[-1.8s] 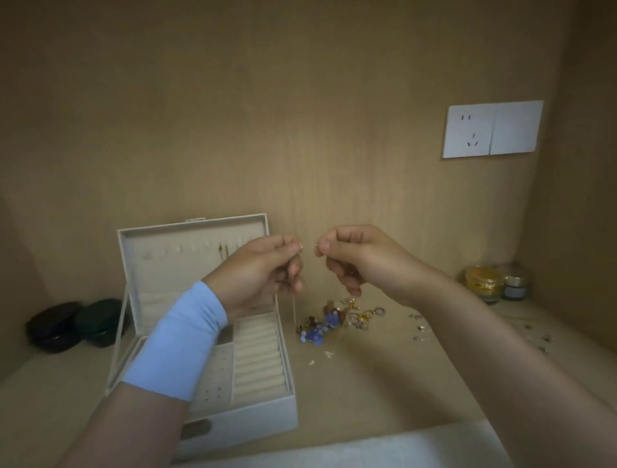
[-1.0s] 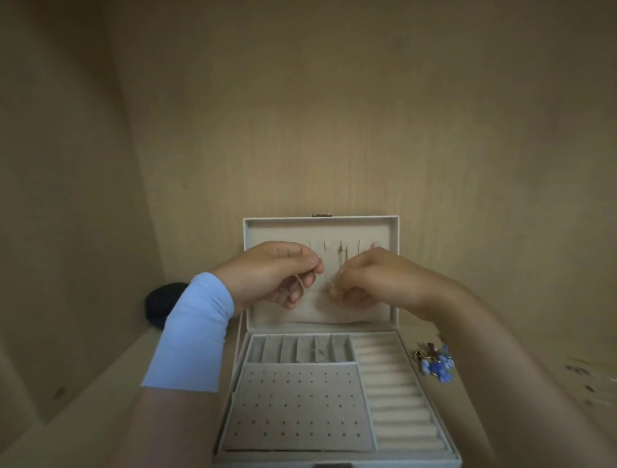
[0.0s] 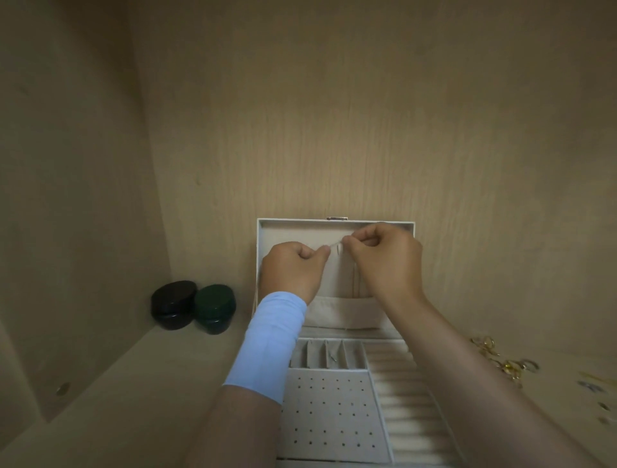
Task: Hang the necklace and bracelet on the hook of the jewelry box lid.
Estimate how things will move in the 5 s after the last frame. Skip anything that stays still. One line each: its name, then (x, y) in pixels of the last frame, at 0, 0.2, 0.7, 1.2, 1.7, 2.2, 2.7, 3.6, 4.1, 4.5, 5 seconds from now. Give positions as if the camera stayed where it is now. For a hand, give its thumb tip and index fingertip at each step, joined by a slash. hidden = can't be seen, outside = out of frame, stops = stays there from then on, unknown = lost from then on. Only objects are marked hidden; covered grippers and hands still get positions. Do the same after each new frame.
thin silver necklace with small pale pendants: (335, 247) (335, 246) (336, 288) (345, 279) (349, 280) (339, 279) (339, 281) (339, 272) stops
thin silver necklace with ring pendant: (608, 422) (608, 422) (608, 422) (608, 422) (608, 422) (608, 422) (608, 422) (608, 422) (608, 422) outside outside
left hand: (325, 243)/(321, 262) (322, 245)/(318, 269) (344, 298)/(343, 308) (354, 290)/(352, 303) (357, 289)/(358, 299) (336, 277)/(339, 279) (331, 305)/(328, 306) (370, 289)/(364, 280) (562, 353)/(564, 350) outside (590, 398)/(573, 394)
right hand: (349, 237)/(351, 240) (351, 239)/(352, 243) (349, 270)/(345, 297) (349, 267)/(350, 282) (356, 271)/(354, 292) (341, 280)/(342, 294) (345, 251)/(342, 261) (369, 291)/(365, 293) (595, 367)/(587, 367) outside outside/(613, 420)

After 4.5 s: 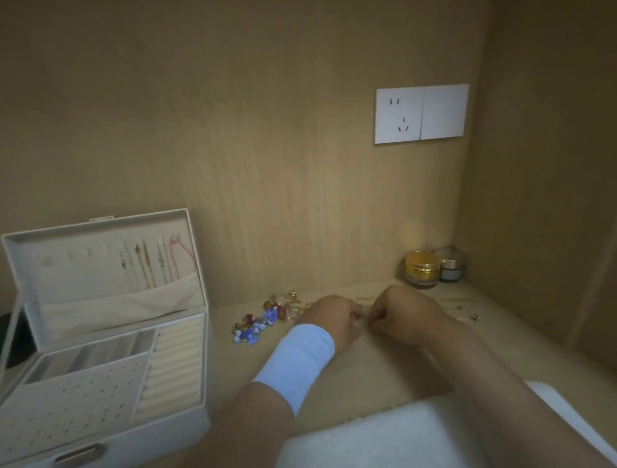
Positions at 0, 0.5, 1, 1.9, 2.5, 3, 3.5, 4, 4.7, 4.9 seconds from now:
thin silver necklace with ring pendant: (411, 326) (439, 327) (319, 311) (135, 282) (132, 297) (120, 296) (122, 258) (120, 247) (107, 290) (106, 295)
left hand: (355, 324)/(364, 316) (342, 315)/(339, 315) (308, 285)/(310, 300) (53, 242)/(72, 250) (89, 281)/(96, 284) (86, 263)/(86, 271) (81, 255)/(78, 265) (73, 251)/(78, 277) (76, 297)/(93, 305) (77, 300)/(95, 299)
right hand: (373, 326)/(364, 326) (359, 325)/(354, 326) (320, 307)/(322, 317) (52, 252)/(58, 262) (96, 259)/(100, 279) (97, 288)/(97, 291) (104, 252)/(108, 262) (107, 236)/(107, 241) (78, 279)/(73, 293) (92, 277)/(86, 286)

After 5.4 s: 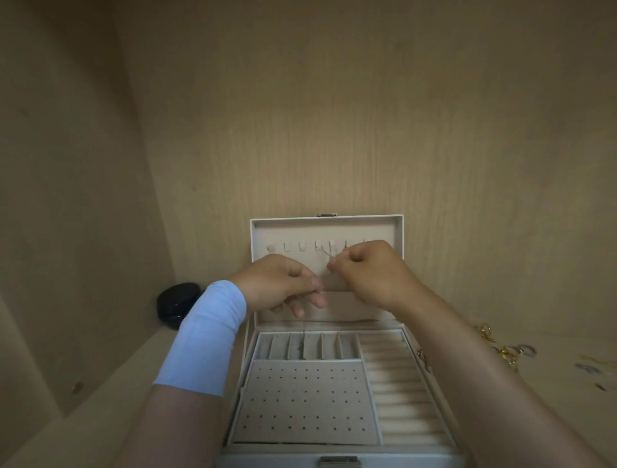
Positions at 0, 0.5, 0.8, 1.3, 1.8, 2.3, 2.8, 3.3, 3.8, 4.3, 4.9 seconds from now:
thin silver necklace with ring pendant: (318, 280) (313, 272) (321, 271) (318, 271) (320, 263) (320, 263) (320, 263) (320, 263) (320, 263) hidden hidden
thin silver necklace with dark bead pendant: hidden hidden hidden hidden hidden outside outside outside (603, 376) (409, 295) (302, 262)
left hand: (318, 281)/(321, 291) (313, 267)/(319, 270) (306, 289)/(310, 290) (310, 297)/(307, 298) (342, 285)/(336, 282) (552, 340)/(553, 339) outside/(611, 391) (582, 371)/(575, 371) (535, 326)/(550, 332) (368, 246)/(381, 240) (289, 238)/(298, 233)
right hand: (331, 260)/(330, 274) (314, 285)/(317, 301) (327, 254)/(324, 265) (316, 283)/(314, 285) (345, 284)/(340, 285) (605, 353)/(597, 354) outside outside/(612, 394) (551, 355)/(555, 367) (393, 249)/(387, 260) (307, 254)/(301, 264)

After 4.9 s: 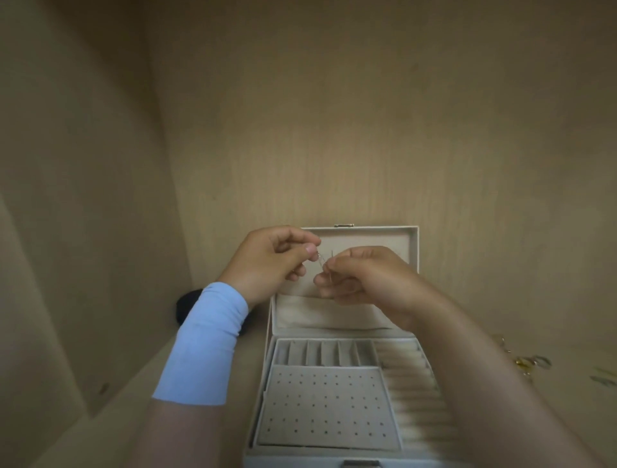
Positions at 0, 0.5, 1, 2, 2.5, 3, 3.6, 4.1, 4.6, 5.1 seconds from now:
thin silver necklace with dark bead pendant: (326, 270) (331, 287) (322, 280) (316, 262) (326, 289) (341, 288) (336, 276) (324, 277) stops
left hand: (310, 247)/(319, 242) (315, 276)/(326, 282) (306, 267)/(302, 278) (304, 267)/(296, 289) (324, 307)/(329, 309) (340, 291)/(346, 298) (348, 290)/(351, 292) (330, 275)/(331, 281) (317, 300)/(319, 297) (314, 306)/(314, 300)
right hand: (327, 263)/(320, 272) (332, 262)/(339, 283) (327, 266)/(326, 280) (330, 270)/(331, 278) (319, 277)/(317, 288) (333, 266)/(331, 277) (339, 261)/(334, 272) (317, 310)/(328, 327) (325, 262)/(325, 277) (328, 297)/(318, 297)

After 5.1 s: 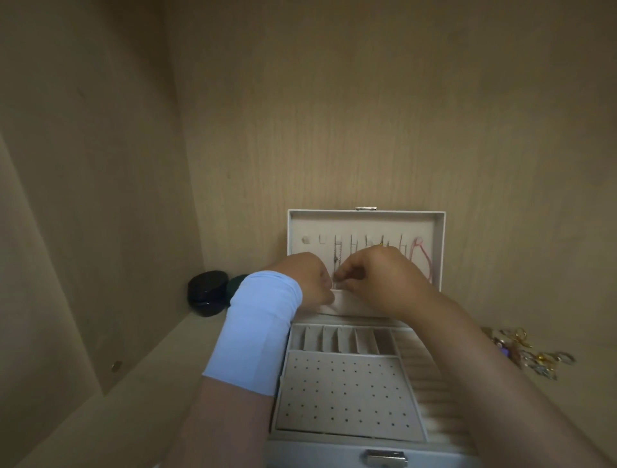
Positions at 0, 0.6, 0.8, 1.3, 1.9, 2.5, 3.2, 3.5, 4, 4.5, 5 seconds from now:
thin silver necklace with small charm: outside outside outside outside outside (474, 343) (371, 297) (336, 284) (334, 301) (338, 289) (347, 305)
left hand: (332, 291)/(330, 286) (423, 289)/(422, 284) (505, 314)/(509, 309) outside outside (613, 347)/(614, 358) (406, 282)/(412, 288) (343, 281)/(353, 280) (325, 292)/(338, 300) (319, 301)/(322, 308) (358, 273)/(376, 255)
right hand: (346, 283)/(335, 283) (447, 283)/(439, 279) (564, 328)/(554, 325) outside outside (604, 379)/outside (458, 298)/(443, 317) (372, 275)/(365, 290) (352, 281)/(350, 299) (399, 271)/(401, 294) (361, 264)/(353, 285)

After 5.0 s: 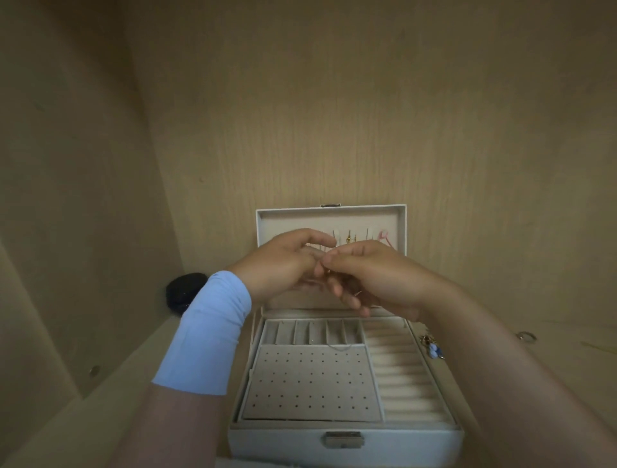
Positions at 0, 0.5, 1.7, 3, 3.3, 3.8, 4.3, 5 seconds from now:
thin silver necklace with small charm: (333, 299) (308, 293) (271, 242) (293, 263) (281, 264) (286, 254) (281, 259) (291, 241)
left hand: (321, 268)/(339, 250) (293, 256)/(299, 268) (261, 243)/(258, 266) (296, 269)/(301, 276) (289, 255)/(292, 262) (280, 261)/(289, 265) (272, 291)/(281, 282) (339, 275)/(338, 262)
right hand: (322, 259)/(315, 279) (325, 281)/(319, 298) (303, 234)/(300, 241) (297, 242)/(296, 250) (301, 251)/(294, 261) (304, 257)/(306, 272) (291, 251)/(288, 259) (356, 270)/(352, 264)

